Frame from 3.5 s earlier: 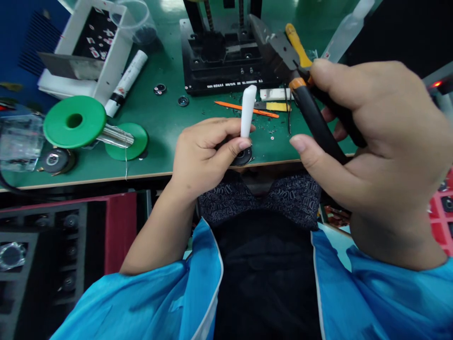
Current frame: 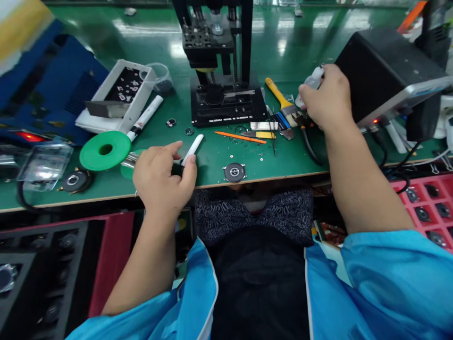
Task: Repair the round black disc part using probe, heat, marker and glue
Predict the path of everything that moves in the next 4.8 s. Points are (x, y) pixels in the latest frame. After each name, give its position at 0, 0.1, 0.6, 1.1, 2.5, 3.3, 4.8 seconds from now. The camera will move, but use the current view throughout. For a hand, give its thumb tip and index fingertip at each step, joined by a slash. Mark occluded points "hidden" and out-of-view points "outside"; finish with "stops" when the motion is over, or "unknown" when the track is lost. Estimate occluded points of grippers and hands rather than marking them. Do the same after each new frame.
needle-tip glue bottle: (309, 86) (309, 85) (271, 165) (267, 163) (266, 165) (261, 159) (326, 124)
left hand: (194, 159)/(187, 144) (194, 158)/(189, 145) (191, 158)/(192, 150) (192, 158)/(194, 153) (191, 158)/(194, 154) (192, 158)/(195, 153) (191, 162)/(188, 152)

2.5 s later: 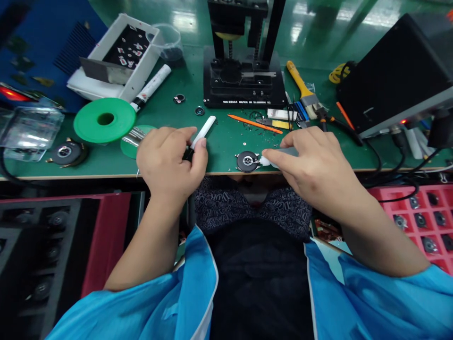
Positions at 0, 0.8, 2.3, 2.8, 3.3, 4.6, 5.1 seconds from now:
needle-tip glue bottle: (282, 157) (278, 150) (348, 121) (353, 119) stops
blade with black and blue sleeve: (301, 112) (301, 112) (301, 112) (301, 112) (301, 112) (270, 134) (270, 135)
left hand: (203, 141)/(205, 137) (203, 141)/(206, 136) (201, 145)/(198, 135) (202, 142)/(199, 133) (201, 142)/(200, 136) (253, 171)/(246, 152) (256, 172)/(244, 157)
right hand: (282, 159)/(265, 156) (282, 154)/(263, 152) (344, 124)/(376, 102) (306, 129)/(296, 125) (301, 124)/(296, 123) (258, 151)/(262, 147) (258, 150)/(263, 147)

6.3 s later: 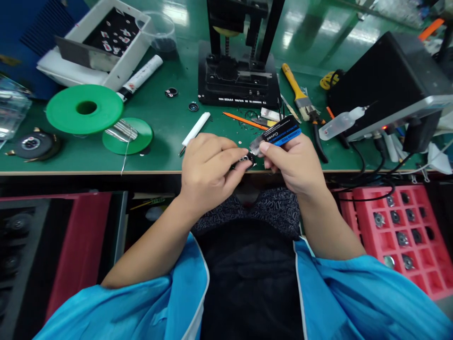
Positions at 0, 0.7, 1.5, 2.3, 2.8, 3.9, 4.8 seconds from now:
blade with black and blue sleeve: (280, 133) (273, 133) (268, 135) (251, 146) (267, 134) (248, 144) (257, 128)
left hand: (249, 160)/(249, 156) (254, 174)/(244, 153) (252, 172)/(243, 156) (248, 167)/(240, 158) (252, 171)/(241, 156) (246, 164)/(239, 158) (251, 168)/(242, 156)
right hand: (254, 144)/(259, 150) (257, 149)/(265, 155) (255, 153)/(259, 153) (254, 157)/(263, 158) (251, 151)/(260, 155) (256, 152)/(260, 155) (249, 150)/(254, 149)

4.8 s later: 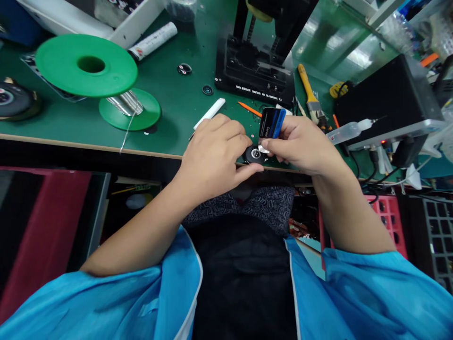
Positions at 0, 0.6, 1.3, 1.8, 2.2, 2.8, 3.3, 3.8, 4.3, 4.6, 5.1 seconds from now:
blade with black and blue sleeve: (271, 124) (258, 146) (276, 128) (264, 138) (277, 127) (278, 128) (278, 128) (278, 126) (270, 124) (271, 126) (315, 104)
right hand: (261, 145)/(267, 145) (267, 151)/(268, 160) (263, 146)/(267, 146) (265, 149)/(270, 154) (262, 146)/(268, 148) (260, 145)/(267, 148) (259, 145)/(267, 148) (258, 146)/(266, 148) (261, 151)/(273, 154) (260, 154)/(276, 156) (296, 121)/(298, 130)

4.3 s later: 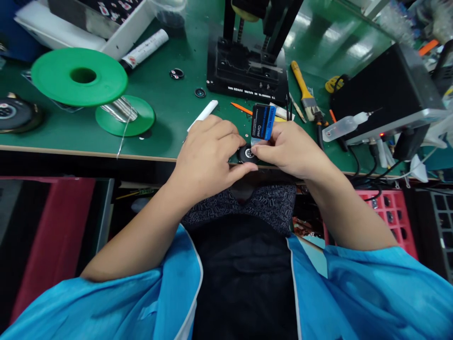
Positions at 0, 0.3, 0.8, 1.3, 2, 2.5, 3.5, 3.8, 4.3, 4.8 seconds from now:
needle-tip glue bottle: (343, 127) (343, 127) (343, 127) (343, 127) (340, 128) (323, 139) (285, 166) (285, 167) (289, 162) (281, 166)
blade with black and blue sleeve: (263, 123) (264, 125) (308, 101) (295, 116) (295, 121) stops
right hand: (256, 150)/(267, 153) (254, 154)/(270, 155) (291, 119)/(294, 127) (304, 125)/(303, 115) (345, 127)/(373, 115) unknown

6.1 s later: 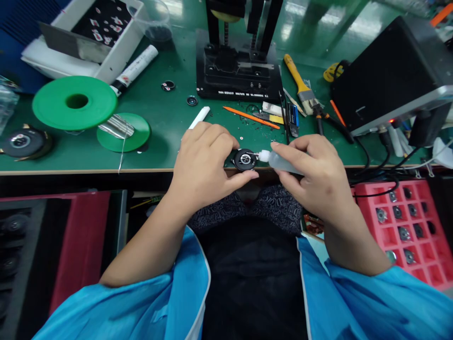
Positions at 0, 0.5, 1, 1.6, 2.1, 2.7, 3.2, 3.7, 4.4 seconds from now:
needle-tip glue bottle: (281, 161) (348, 122) stops
black tweezers: (285, 122) (285, 122) (285, 122) (288, 122) (344, 144) (292, 164) (290, 172) (284, 181) (288, 182)
left hand: (252, 170)/(238, 153) (254, 172)/(237, 154) (255, 172)/(235, 153) (255, 172)/(235, 152) (258, 175)/(236, 150) (260, 171)/(240, 155) (259, 164)/(239, 159) (255, 162)/(240, 162) (255, 161)/(240, 158)
right hand: (283, 162)/(270, 146) (334, 125)/(355, 112) (339, 126)/(364, 111) (288, 138)/(289, 142) (351, 133)/(348, 142) (268, 168)/(273, 166) (264, 170)/(268, 175) (262, 173)/(267, 185) (262, 173)/(267, 184)

